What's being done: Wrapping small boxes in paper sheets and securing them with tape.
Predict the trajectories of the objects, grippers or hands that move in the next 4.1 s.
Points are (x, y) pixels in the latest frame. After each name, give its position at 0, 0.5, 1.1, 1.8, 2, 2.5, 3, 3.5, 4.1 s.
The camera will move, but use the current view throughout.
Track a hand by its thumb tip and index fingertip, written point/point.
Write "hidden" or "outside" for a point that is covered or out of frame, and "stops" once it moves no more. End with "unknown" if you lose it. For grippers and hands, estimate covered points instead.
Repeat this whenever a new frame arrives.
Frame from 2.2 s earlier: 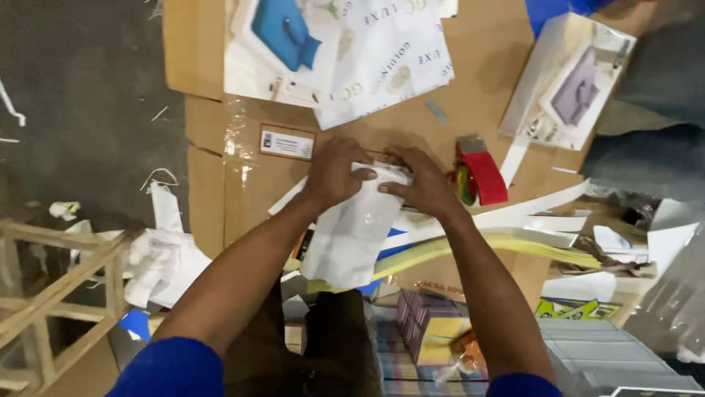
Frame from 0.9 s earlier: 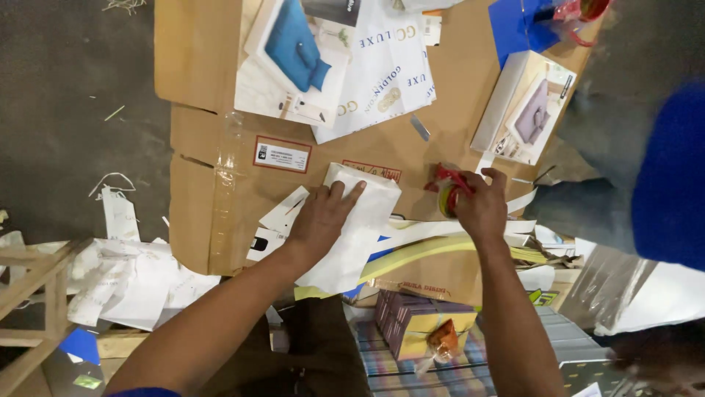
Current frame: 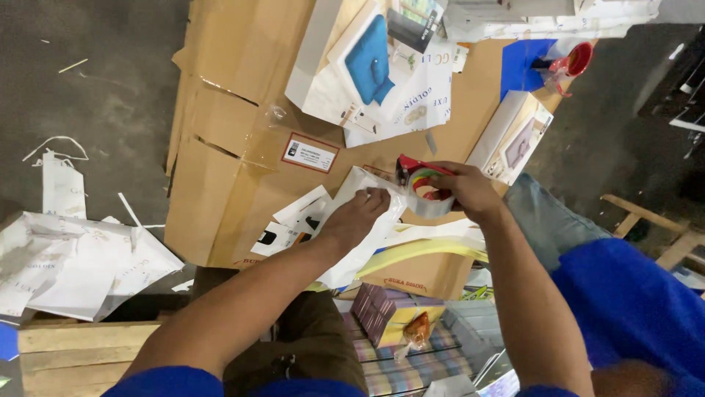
white paper-wrapped box: (358, 224) (359, 228) (360, 227) (361, 228) (360, 230) (350, 241) (345, 238) (344, 238) (353, 235)
red tape dispenser: (425, 185) (435, 187) (403, 179) (417, 221) (394, 229) (389, 232) (381, 252) (395, 246) (396, 285)
left hand: (361, 215)/(377, 194) (367, 214)/(375, 192) (354, 241)/(380, 193) (354, 240)/(380, 192) (354, 243)/(378, 194) (366, 239)/(396, 184) (381, 226)/(395, 186) (378, 214)/(393, 192) (386, 229)/(395, 190)
right hand: (432, 183)/(424, 171) (442, 184)/(437, 172) (407, 173)/(405, 167) (419, 219)/(417, 204) (400, 234)/(403, 214) (383, 235)/(391, 214) (382, 243)/(382, 230) (378, 234)/(374, 227) (395, 267)/(381, 257)

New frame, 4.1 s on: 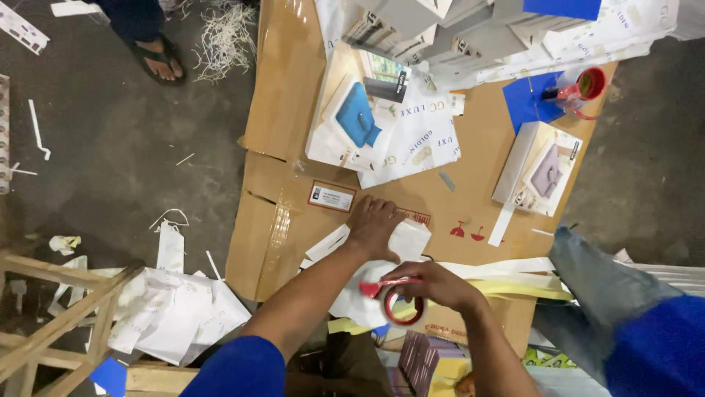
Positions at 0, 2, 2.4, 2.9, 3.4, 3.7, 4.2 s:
white paper-wrapped box: (380, 268) (376, 246) (393, 253) (418, 259) (411, 262) (412, 252) (400, 240)
red tape dispenser: (399, 300) (455, 232) stops
left hand: (398, 253)/(404, 216) (335, 300)/(324, 295) (366, 300)/(350, 298) (380, 275)/(372, 260) (375, 279)/(361, 271) (380, 284)/(362, 277) (264, 312)/(252, 314)

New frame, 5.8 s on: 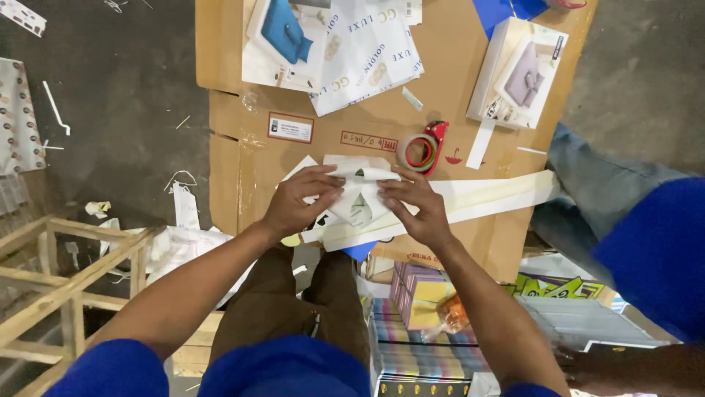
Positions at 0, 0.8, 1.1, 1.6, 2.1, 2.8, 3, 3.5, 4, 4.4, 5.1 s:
left hand: (333, 205)/(340, 190) (356, 194)/(359, 176) (355, 189)/(359, 175) (336, 196)/(352, 187) (328, 215)/(348, 191) (343, 199)/(356, 192) (347, 197)/(357, 188) (355, 193)/(353, 167) (360, 196)/(350, 189) (357, 186)/(347, 184) (353, 189)/(314, 185)
right hand: (390, 203)/(384, 193) (374, 191)/(367, 173) (374, 186)/(371, 175) (383, 198)/(371, 190) (386, 217)/(373, 183) (384, 199)/(378, 190) (386, 198)/(381, 188) (374, 197)/(379, 190) (371, 211)/(376, 206) (364, 191)/(383, 184) (362, 199)/(381, 181)

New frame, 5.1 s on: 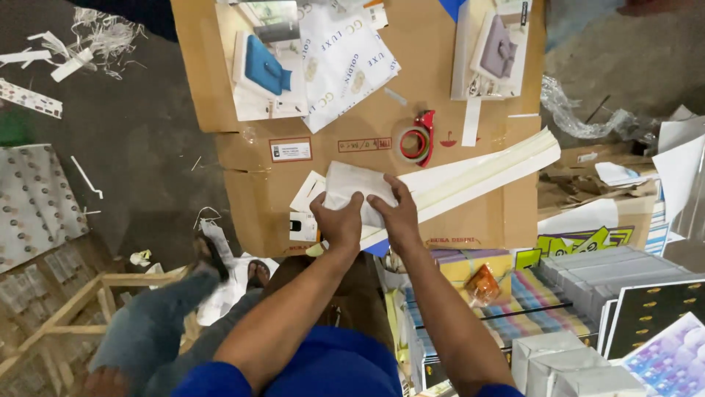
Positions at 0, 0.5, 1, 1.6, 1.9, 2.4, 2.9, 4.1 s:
white paper-wrapped box: (359, 193) (359, 146) (371, 153) (354, 165) (359, 164) (374, 150) stops
red tape dispenser: (415, 140) (415, 140) (417, 138) (355, 177) (367, 200) (374, 190) (371, 195) (379, 199)
left hand: (357, 193)/(322, 197) (373, 163)/(347, 130) (368, 178)/(371, 139) (366, 182)/(335, 158) (365, 175)/(338, 143) (358, 169)/(363, 133) (376, 168)/(368, 134) (370, 165)/(360, 136)
right hand: (367, 200)/(381, 179) (368, 178)/(360, 164) (419, 142)/(432, 138) (362, 193)/(351, 164) (371, 223)/(357, 188) (374, 215)/(367, 185) (362, 216)/(366, 184) (381, 203)/(401, 202)

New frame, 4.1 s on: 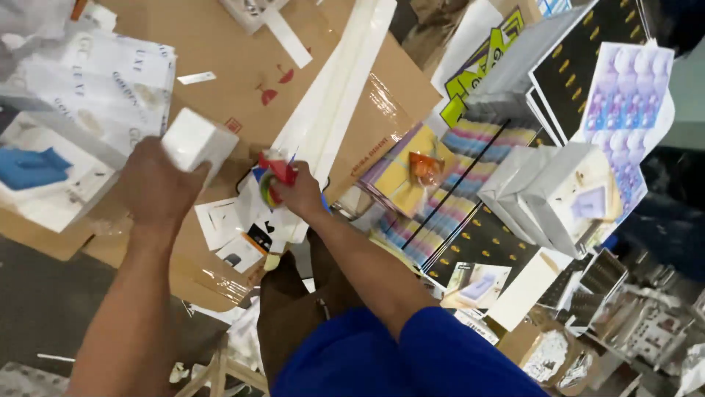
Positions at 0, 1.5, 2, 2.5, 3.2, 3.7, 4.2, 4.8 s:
white paper-wrapped box: (198, 147) (221, 190) stops
red tape dispenser: (275, 180) (308, 152) (308, 152) (308, 152) (305, 150) (304, 167) (288, 183) (282, 200)
printed card with lavender product picture: (476, 286) (312, 251) (189, 212) (181, 212) (187, 204) (113, 253) stops
left hand: (208, 168)/(168, 153) (179, 233)/(188, 233) (202, 214)/(196, 209) (207, 213)/(197, 212) (201, 215)/(196, 216) (232, 177)/(266, 175) (257, 183)/(264, 189) (230, 190)/(228, 193)
right hand: (274, 183)/(294, 166) (313, 234)/(309, 218) (264, 200)/(262, 171) (264, 201)/(262, 173) (296, 160)/(313, 137) (311, 171)/(300, 153) (306, 186)/(280, 177) (297, 215)/(268, 203)

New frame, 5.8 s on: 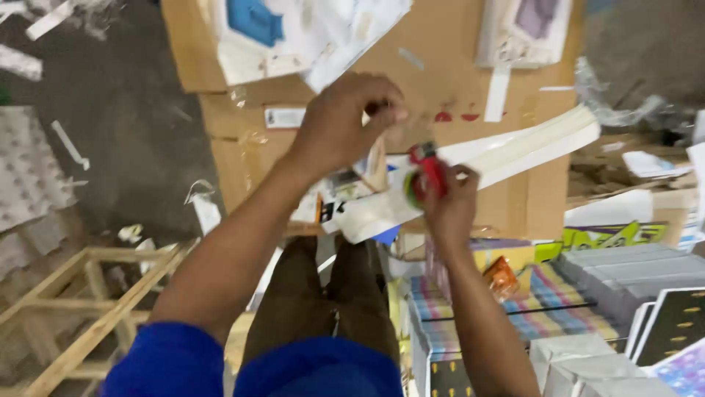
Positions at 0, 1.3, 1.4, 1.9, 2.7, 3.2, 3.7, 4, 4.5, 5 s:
red tape dispenser: (425, 176) (443, 115) (443, 115) (443, 115) (443, 115) (443, 115) (443, 115) (443, 115) (462, 150) (396, 308)
printed card with lavender product picture: (358, 171) (336, 132) (338, 135) (338, 134) (341, 137) (341, 139) (342, 140) (342, 139) (346, 145) (332, 154)
left hand: (400, 120)/(390, 114) (365, 177)/(364, 144) (372, 200)/(368, 148) (356, 186)/(363, 148) (354, 182)/(365, 151) (354, 184)/(367, 151) (353, 183)/(366, 149) (370, 196)/(366, 149) (372, 180)/(364, 152) (371, 175)/(387, 198)
right hand: (420, 185)/(431, 165) (368, 76)/(368, 79) (361, 79)/(360, 80) (351, 90)/(351, 95) (345, 89)/(347, 93) (339, 105)/(350, 89) (341, 106)/(330, 97) (375, 114)/(377, 100) (471, 156)/(482, 157) (420, 283)/(419, 260)

